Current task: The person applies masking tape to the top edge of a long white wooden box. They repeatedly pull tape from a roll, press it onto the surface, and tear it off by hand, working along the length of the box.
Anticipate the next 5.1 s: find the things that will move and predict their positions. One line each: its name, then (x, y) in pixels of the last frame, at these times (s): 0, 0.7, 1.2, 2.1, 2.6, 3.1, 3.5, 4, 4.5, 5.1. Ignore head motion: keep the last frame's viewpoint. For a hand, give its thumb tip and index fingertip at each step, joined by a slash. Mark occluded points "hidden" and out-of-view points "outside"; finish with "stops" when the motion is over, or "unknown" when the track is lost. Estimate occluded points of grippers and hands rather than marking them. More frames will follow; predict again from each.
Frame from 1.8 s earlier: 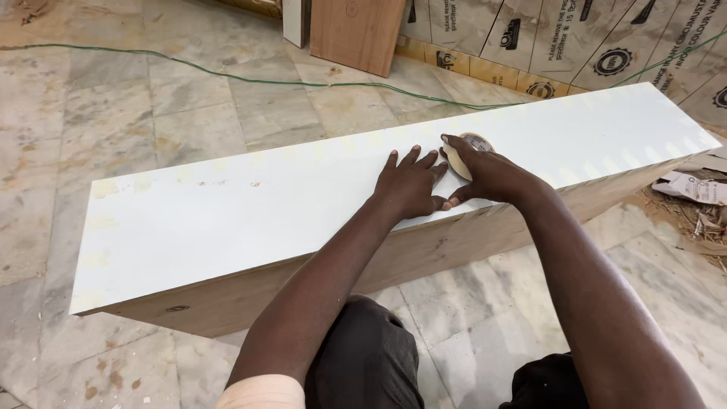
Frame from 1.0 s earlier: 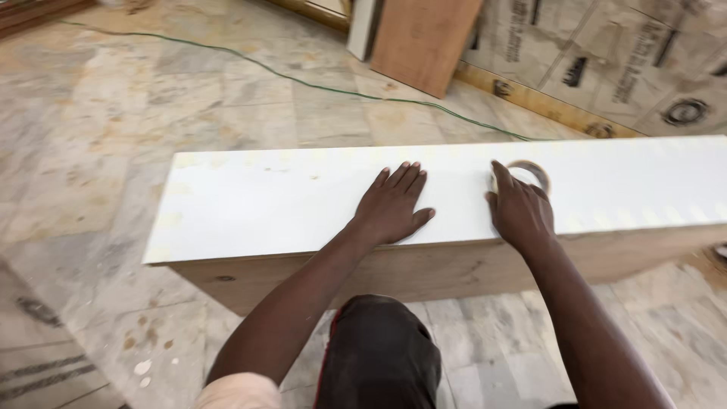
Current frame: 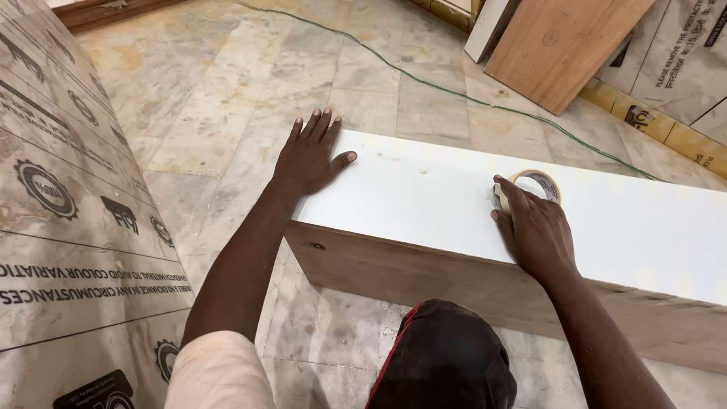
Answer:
roll of cream masking tape: (529, 193) (557, 184) (607, 197) (575, 225) outside outside (605, 350) (627, 336) (646, 351) (590, 336)
left hand: (355, 156)/(337, 118) (483, 218)/(482, 176) (566, 228)/(585, 185) (545, 297)/(532, 311) (599, 319)/(620, 268) (623, 315)/(643, 274) (624, 290)/(597, 290) (656, 291)/(632, 292) (656, 312)/(635, 301) (611, 273)/(597, 265)
right hand: (495, 213)/(502, 178) (519, 194)/(543, 160) (578, 190)/(630, 172) (573, 221)/(575, 200) outside outside (607, 344)/(606, 312) (652, 325)/(647, 298) (661, 328)/(690, 300) (612, 314)/(601, 308)

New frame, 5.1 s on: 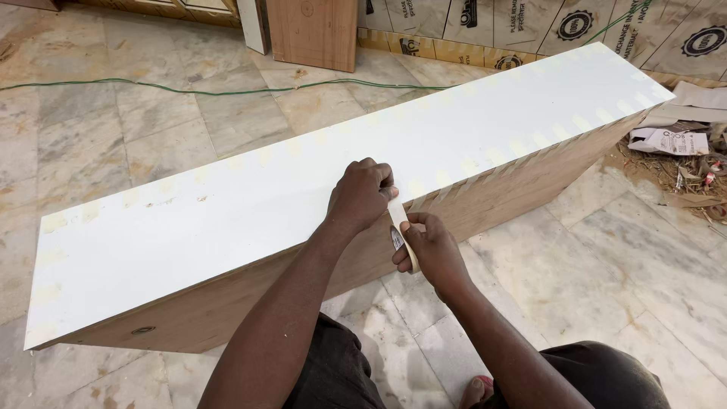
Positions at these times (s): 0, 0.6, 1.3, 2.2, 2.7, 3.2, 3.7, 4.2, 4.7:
roll of cream masking tape: (404, 248) (403, 251) (403, 253) (399, 258) (399, 258) (395, 257) stops
left hand: (395, 192)/(384, 191) (392, 190)/(382, 190) (391, 191)/(381, 191) (390, 200)/(376, 188) (388, 182)/(376, 167) (400, 213)/(375, 171) (393, 222)/(381, 180) (392, 219)/(382, 180) (391, 211)/(384, 175)
right hand: (406, 223)/(405, 221) (404, 224)/(399, 221) (405, 226)/(396, 228) (399, 230)/(393, 235) (398, 231)/(390, 240) (395, 229)/(388, 240) (394, 226)/(387, 234) (393, 225)/(387, 234) (395, 226)/(388, 228)

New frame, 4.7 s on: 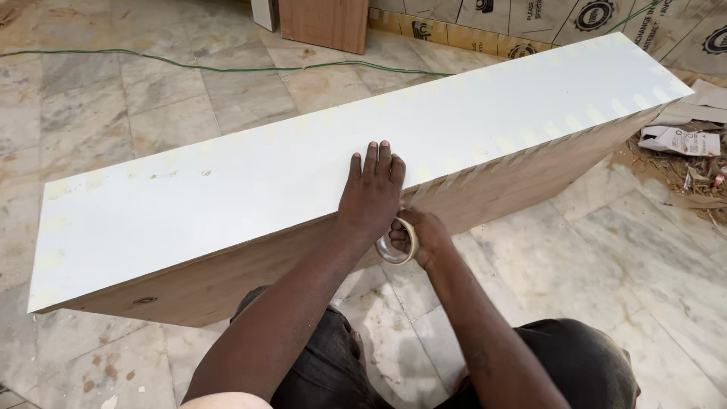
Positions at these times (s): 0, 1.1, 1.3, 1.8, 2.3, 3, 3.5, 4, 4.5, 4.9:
roll of cream masking tape: (396, 241) (392, 240) (391, 240) (401, 245) (393, 237) (389, 222) (379, 231) (378, 245) stops
left hand: (399, 194)/(393, 157) (392, 188)/(391, 158) (391, 186)/(391, 158) (387, 190)/(393, 159) (382, 173)/(377, 171) (394, 188)/(380, 186) (372, 182)/(362, 184) (366, 178)/(356, 181) stops
right hand: (402, 210)/(395, 212) (400, 211)/(394, 215) (402, 210)/(394, 214) (410, 219)/(405, 219) (395, 218)/(390, 207) (383, 207)/(385, 172) (374, 212)/(391, 193) (382, 223)/(378, 211) (380, 218)/(372, 223) (376, 210)/(376, 225)

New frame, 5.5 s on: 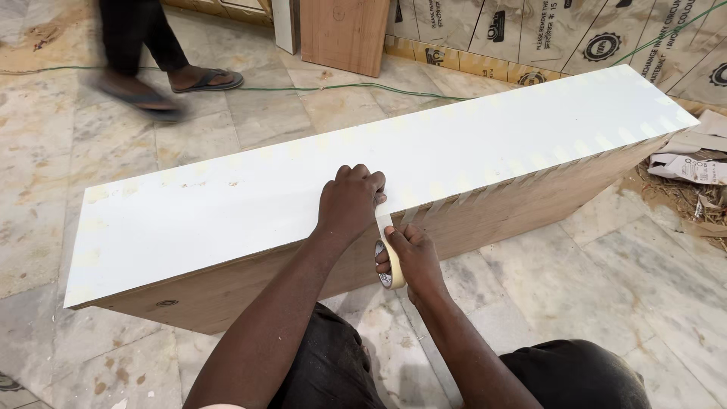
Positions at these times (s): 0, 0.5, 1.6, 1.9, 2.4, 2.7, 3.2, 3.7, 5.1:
roll of cream masking tape: (390, 264) (388, 262) (384, 257) (382, 259) (380, 259) (378, 263) (378, 265) (375, 266) (396, 256)
left hand: (382, 195)/(374, 195) (382, 200)/(369, 187) (397, 215)/(381, 174) (390, 224)/(384, 177) (386, 228)/(387, 176) (380, 231)/(385, 176) (381, 234)/(385, 176) (379, 223)/(385, 175) (377, 239)/(384, 187)
right hand: (388, 228)/(388, 240) (386, 229)/(388, 242) (386, 233)/(378, 239) (386, 233)/(378, 240) (385, 232)/(379, 240) (384, 234)/(377, 242) (383, 235)/(375, 243) (385, 237)/(378, 240) (375, 244)/(393, 246)

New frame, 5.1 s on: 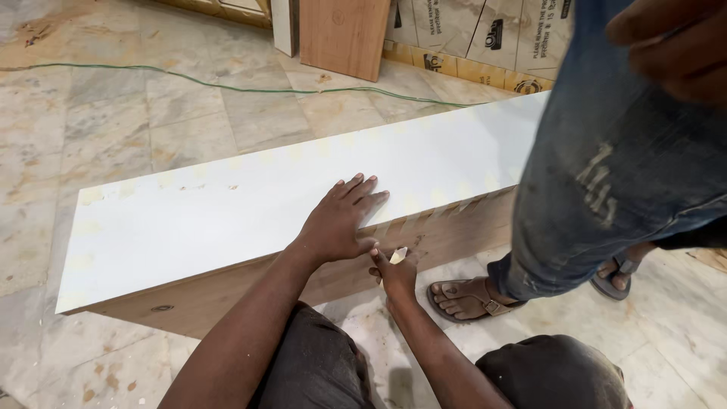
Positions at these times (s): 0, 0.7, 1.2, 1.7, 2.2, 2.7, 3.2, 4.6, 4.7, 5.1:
roll of cream masking tape: (393, 261) (399, 272) (416, 260) (419, 255) (433, 251) (427, 249) (416, 257) (361, 269) (361, 264) (361, 276)
left hand: (376, 245)/(384, 193) (374, 179)/(370, 161) (364, 182)/(354, 167) (377, 187)/(369, 164) (377, 187)/(369, 164) (369, 181)/(367, 164) (369, 186)/(364, 163) (362, 236)/(353, 237) (353, 229)/(348, 230) (350, 212)/(344, 215)
right hand: (372, 249)/(390, 252) (403, 237)/(397, 250) (442, 224)/(422, 244) (447, 214)/(428, 233) (472, 207)/(442, 228) (459, 220)/(438, 232) (422, 224)/(418, 234) (352, 261)/(366, 227) (359, 257)/(384, 225) (360, 252)/(363, 242)

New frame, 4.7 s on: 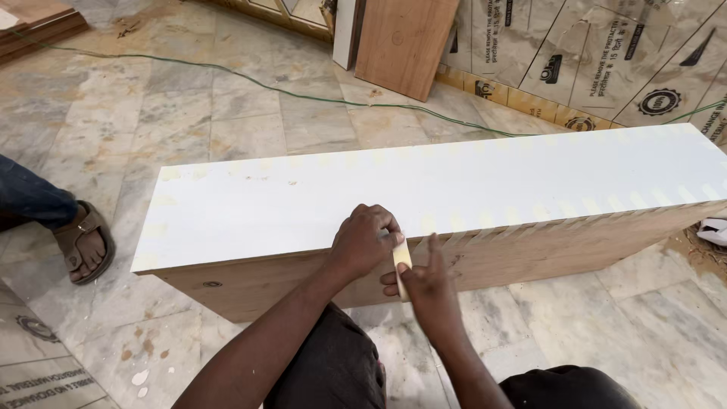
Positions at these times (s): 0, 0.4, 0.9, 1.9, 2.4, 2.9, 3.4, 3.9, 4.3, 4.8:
roll of cream masking tape: (403, 274) (401, 285) (399, 284) (395, 286) (394, 284) (394, 288) (392, 290) (390, 289) (389, 292) (382, 293)
left hand: (400, 239)/(394, 239) (398, 222)/(391, 225) (398, 218)/(391, 222) (398, 223)/(392, 219) (400, 222)/(394, 185) (413, 236)/(401, 202) (404, 257)/(403, 206) (400, 256)/(406, 204) (395, 250)/(407, 204) (395, 244)/(407, 203)
right hand: (404, 266)/(429, 239) (404, 262)/(406, 253) (404, 262)/(401, 255) (401, 256)/(394, 264) (396, 257)/(393, 265) (399, 259)/(391, 268) (400, 259)/(387, 269) (399, 260)/(390, 264) (399, 262)/(390, 263) (399, 267)/(390, 270)

